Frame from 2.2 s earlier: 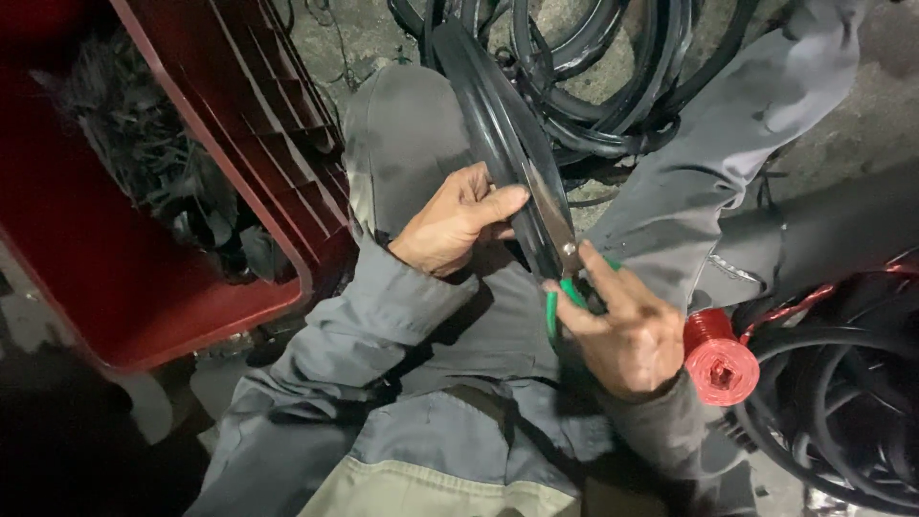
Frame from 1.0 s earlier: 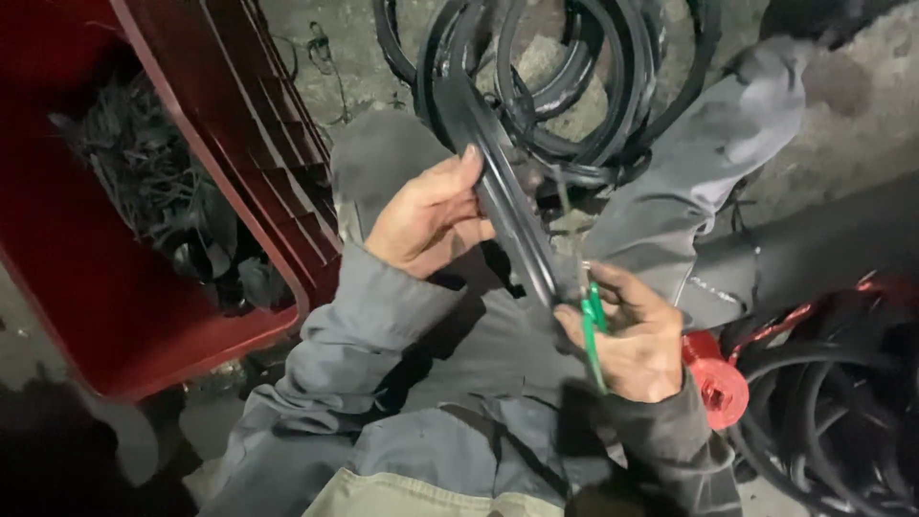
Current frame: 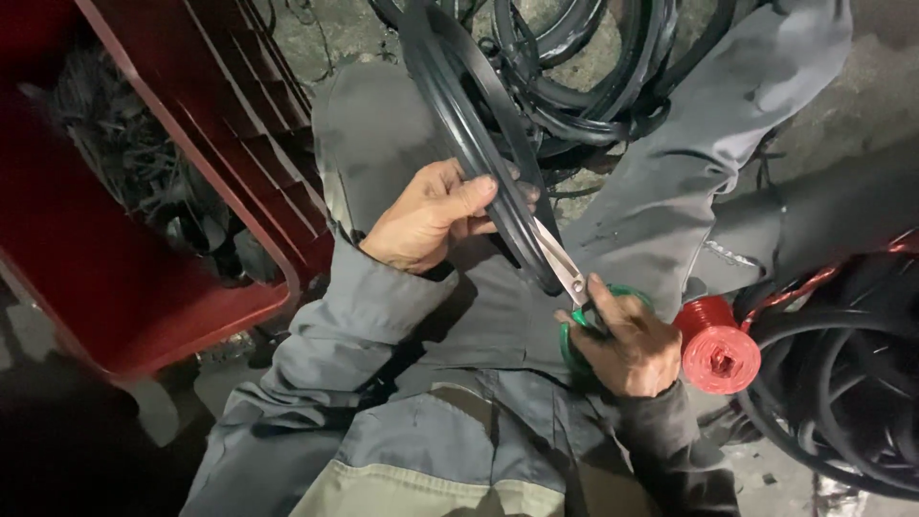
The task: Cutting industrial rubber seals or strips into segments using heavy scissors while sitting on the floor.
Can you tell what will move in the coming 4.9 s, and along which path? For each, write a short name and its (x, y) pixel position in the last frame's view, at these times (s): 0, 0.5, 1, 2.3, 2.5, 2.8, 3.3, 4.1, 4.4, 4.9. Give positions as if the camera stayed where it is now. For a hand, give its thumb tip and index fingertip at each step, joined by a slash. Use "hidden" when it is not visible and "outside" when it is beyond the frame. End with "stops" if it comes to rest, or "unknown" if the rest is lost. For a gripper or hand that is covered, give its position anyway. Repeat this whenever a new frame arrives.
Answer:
green-handled scissors: (579, 287) (572, 282) (566, 259) (564, 233) (637, 246) (594, 296) (582, 291) (564, 251) (559, 194) (591, 259)
black rubber ring seal: (477, 144) (484, 148) (482, 146) (512, 194) (498, 160) (493, 162) (497, 156) (494, 145) (502, 157) (516, 186)
left hand: (488, 181)/(514, 179) (502, 193)/(517, 195) (510, 196)/(519, 198) (462, 147)/(509, 147) (480, 167)/(509, 162) (480, 155)/(504, 149) (491, 166)/(508, 159) (512, 199)/(524, 189) (516, 210)/(532, 196) (477, 144)/(518, 141)
right hand: (564, 320)/(591, 277) (558, 318)/(586, 270) (551, 297)/(583, 249) (546, 276)/(567, 212) (607, 276)/(639, 233) (574, 325)/(608, 280) (565, 321)/(597, 278) (547, 283)/(582, 241) (544, 243)/(576, 191) (562, 306)/(589, 252)

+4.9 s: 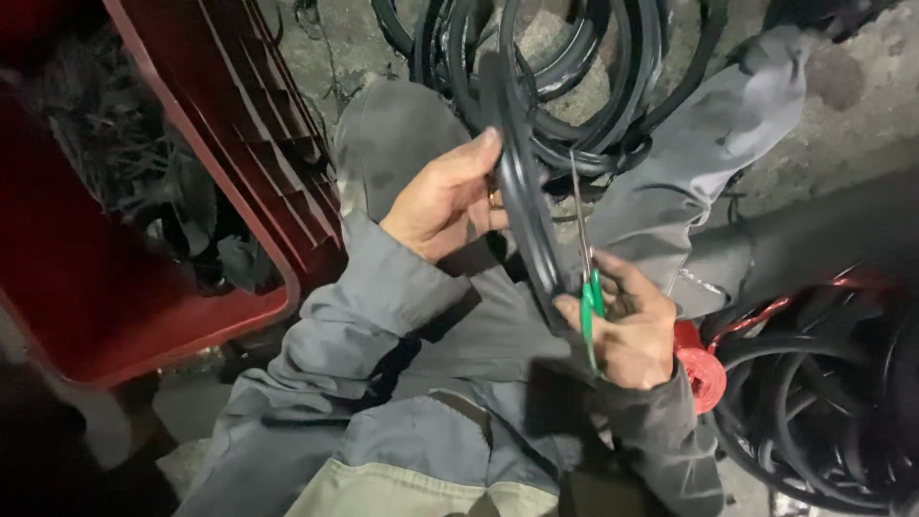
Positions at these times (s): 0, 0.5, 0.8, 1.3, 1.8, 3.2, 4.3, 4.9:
green-handled scissors: (587, 264) (580, 299) (575, 303) (573, 301) (567, 296) (558, 280) (557, 175) (610, 269)
black rubber ring seal: (523, 190) (504, 153) (510, 157) (509, 159) (504, 159) (500, 158) (522, 191) (502, 174)
left hand: (495, 145)/(531, 145) (507, 168)/(519, 166) (509, 167)/(525, 164) (508, 175)/(514, 177) (512, 178)/(522, 174) (514, 203)/(524, 197) (530, 231)/(542, 213) (500, 174)/(517, 165)
right hand: (559, 309)/(585, 257) (563, 331)/(597, 293) (557, 329)/(591, 295) (554, 325)/(589, 290) (544, 327)/(562, 302) (537, 316)/(571, 275) (537, 217)/(552, 166) (580, 305)/(618, 262)

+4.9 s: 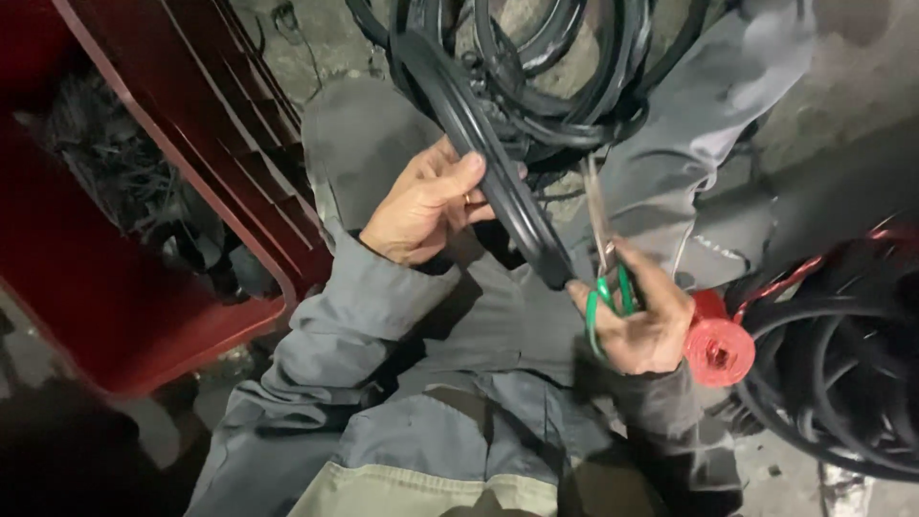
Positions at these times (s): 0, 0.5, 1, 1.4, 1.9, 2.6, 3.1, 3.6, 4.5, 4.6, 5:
green-handled scissors: (606, 253) (577, 289) (566, 277) (565, 264) (555, 230) (549, 178) (607, 251) (572, 289) (552, 264) (542, 270) (527, 267)
black rubber ring seal: (481, 158) (487, 157) (488, 156) (488, 153) (487, 157) (515, 188) (503, 157) (493, 153) (499, 162) (470, 154) (443, 180)
left hand: (477, 158)/(498, 148) (479, 160)/(498, 149) (493, 176)/(505, 167) (497, 181)/(508, 169) (502, 188)/(514, 174) (519, 215)/(532, 186) (496, 159)/(521, 153) (485, 155)/(505, 148) (472, 163)/(468, 143) (453, 176)/(453, 167) (423, 217)/(431, 214)
right hand: (576, 291)/(614, 245) (559, 312)/(592, 273) (551, 308)/(583, 269) (546, 294)/(580, 254) (539, 276)/(553, 244) (531, 219)/(538, 179) (576, 280)/(606, 237) (555, 315)/(588, 274) (536, 303)/(567, 266) (535, 307)/(568, 267) (516, 309)/(542, 265)

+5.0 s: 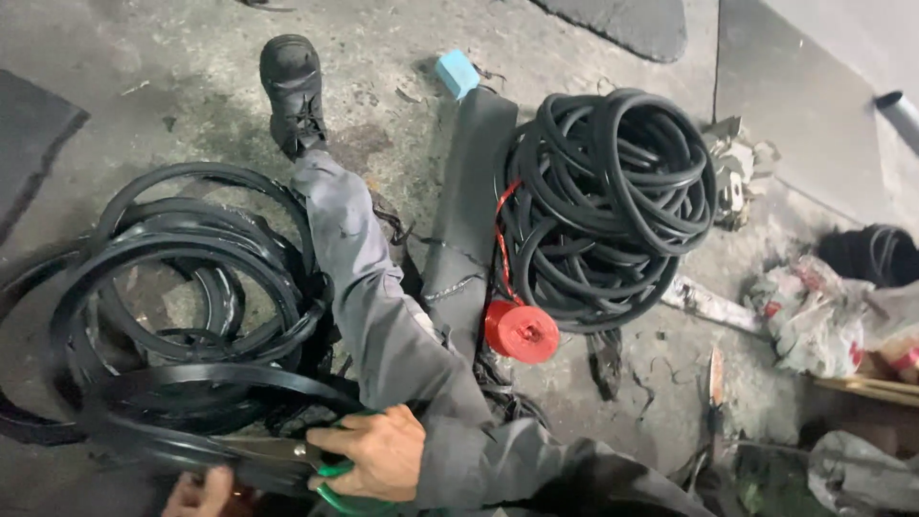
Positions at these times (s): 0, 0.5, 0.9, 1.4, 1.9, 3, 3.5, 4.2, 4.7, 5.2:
green-handled scissors: (302, 452) (298, 410) (335, 410) (350, 438) (346, 439) (255, 441) (294, 424) (343, 403) (354, 444) (351, 441)
black rubber ring seal: (223, 419) (194, 390) (196, 406) (159, 410) (165, 405) (203, 408) (317, 365) (223, 376) (161, 403) (165, 408)
left hand: (226, 470)/(237, 456) (228, 434)/(231, 393) (157, 429)/(189, 388) (165, 432)/(185, 398) (180, 432)/(198, 396) (176, 515)/(180, 460) (361, 399)/(346, 392) (196, 435)/(199, 462) (175, 436)/(200, 408) (206, 441)/(219, 405)
right hand: (320, 493)/(314, 438) (301, 452)/(297, 402) (337, 458)/(331, 397) (358, 474)/(351, 421) (353, 473)/(345, 421) (287, 473)/(275, 428) unknown

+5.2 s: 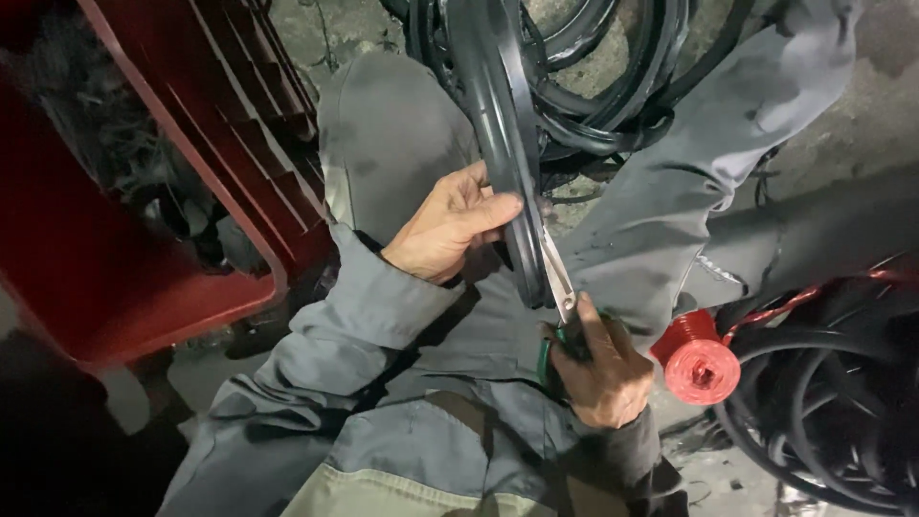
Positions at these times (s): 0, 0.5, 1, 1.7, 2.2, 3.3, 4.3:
green-handled scissors: (567, 303) (562, 293) (568, 260) (578, 245) (604, 301) (578, 312) (571, 292)
black rubber ring seal: (503, 144) (499, 144) (504, 143) (533, 178) (512, 152) (508, 162) (521, 160)
left hand: (512, 202)/(528, 180) (522, 208)/(523, 196) (530, 220)/(541, 200) (512, 211)/(535, 149) (516, 179)/(529, 159) (517, 187)/(530, 165) (535, 219)/(543, 200)
right hand: (544, 337)/(572, 303) (545, 327)/(582, 285) (546, 292)/(578, 251) (553, 266)/(567, 222) (578, 329)/(623, 289) (556, 333)/(593, 303) (549, 312)/(586, 282)

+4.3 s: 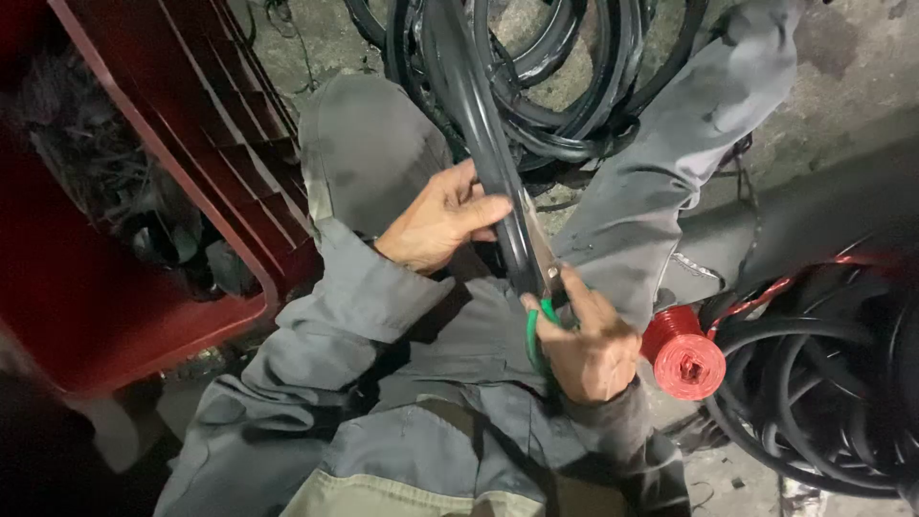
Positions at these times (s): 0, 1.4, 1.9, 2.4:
green-handled scissors: (550, 276) (669, 137) hidden outside
black rubber ring seal: (488, 151) (489, 54) hidden hidden
left hand: (506, 207)/(514, 188) (524, 151)/(497, 143) unknown
right hand: (531, 298)/(562, 264) (607, 260)/(582, 144) unknown

